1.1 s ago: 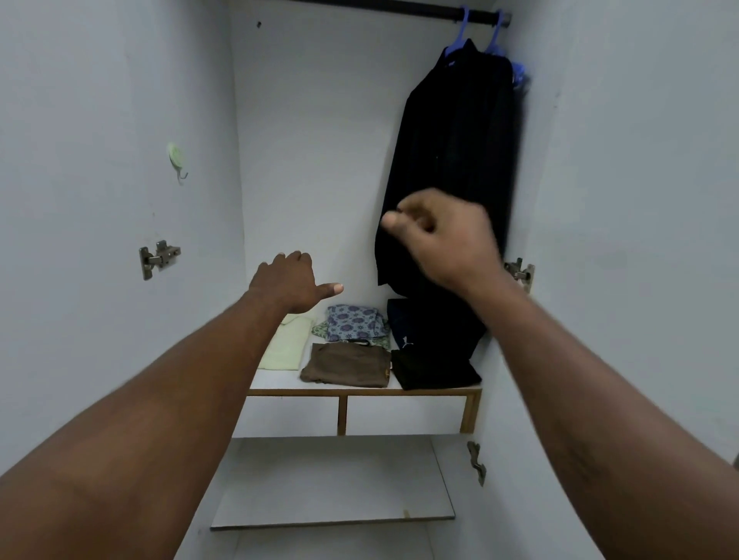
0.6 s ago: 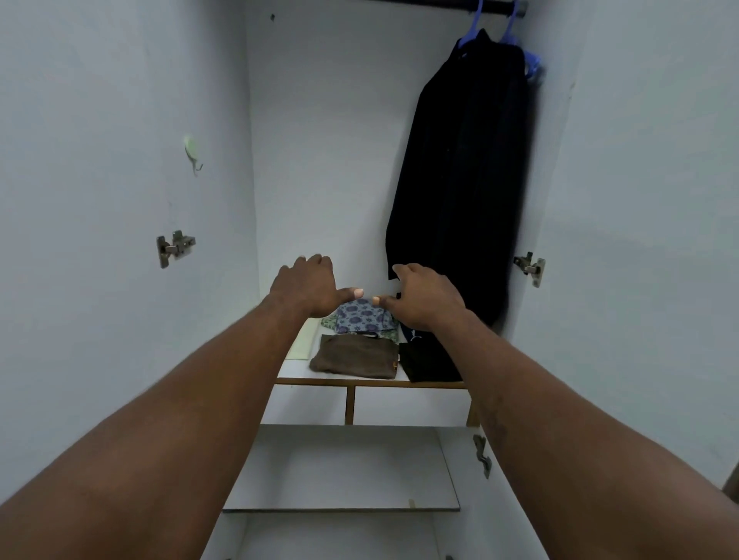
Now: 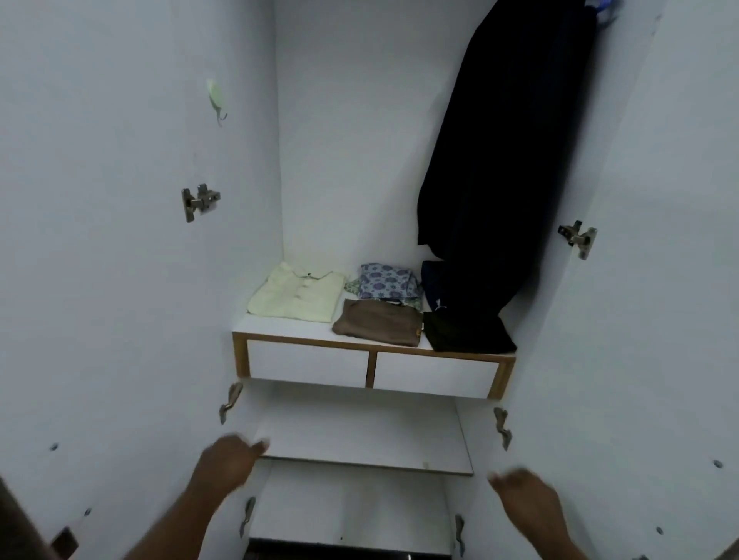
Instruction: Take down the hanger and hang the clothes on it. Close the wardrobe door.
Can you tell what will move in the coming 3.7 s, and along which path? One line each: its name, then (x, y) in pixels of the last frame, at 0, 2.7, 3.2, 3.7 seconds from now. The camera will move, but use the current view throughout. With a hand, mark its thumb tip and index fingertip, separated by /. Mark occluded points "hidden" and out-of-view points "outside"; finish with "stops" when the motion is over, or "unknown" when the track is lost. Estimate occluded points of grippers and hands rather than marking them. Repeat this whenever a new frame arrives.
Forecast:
wooden wardrobe door with white inner face: (92, 254) (280, 225) (275, 218) (277, 212)
left hand: (266, 449)/(245, 468) (357, 355)/(353, 340) (354, 329)/(351, 335) (511, 323)/(510, 330)
right hand: (484, 476)/(498, 486) (344, 323)/(345, 320) (368, 331)/(366, 319) (515, 346)/(523, 334)

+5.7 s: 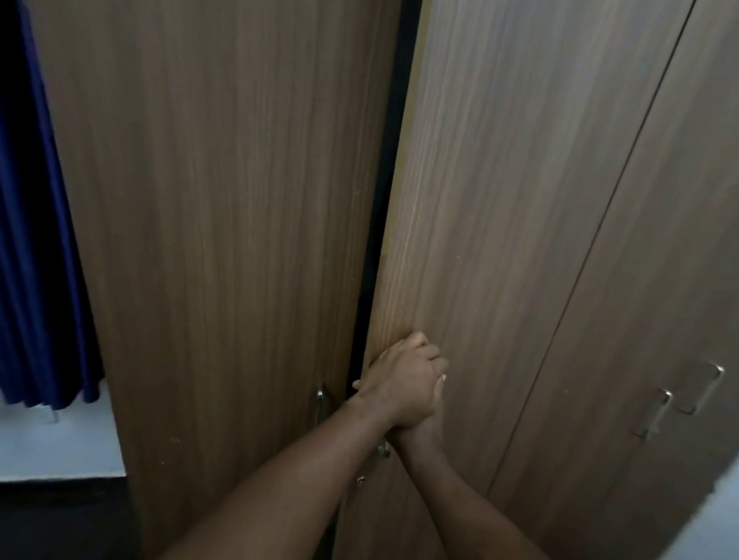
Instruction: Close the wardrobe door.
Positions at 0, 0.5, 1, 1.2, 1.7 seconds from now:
wooden wardrobe door with white inner face: (219, 271) (219, 271) (233, 258) (232, 273) (233, 285)
wooden wardrobe door with white inner face: (479, 277) (497, 251) (491, 267) (485, 273) (485, 282)
left hand: (445, 374)/(439, 375) (423, 348)/(429, 348) (346, 362)/(325, 362) (353, 391)/(332, 402) (353, 394)/(316, 402)

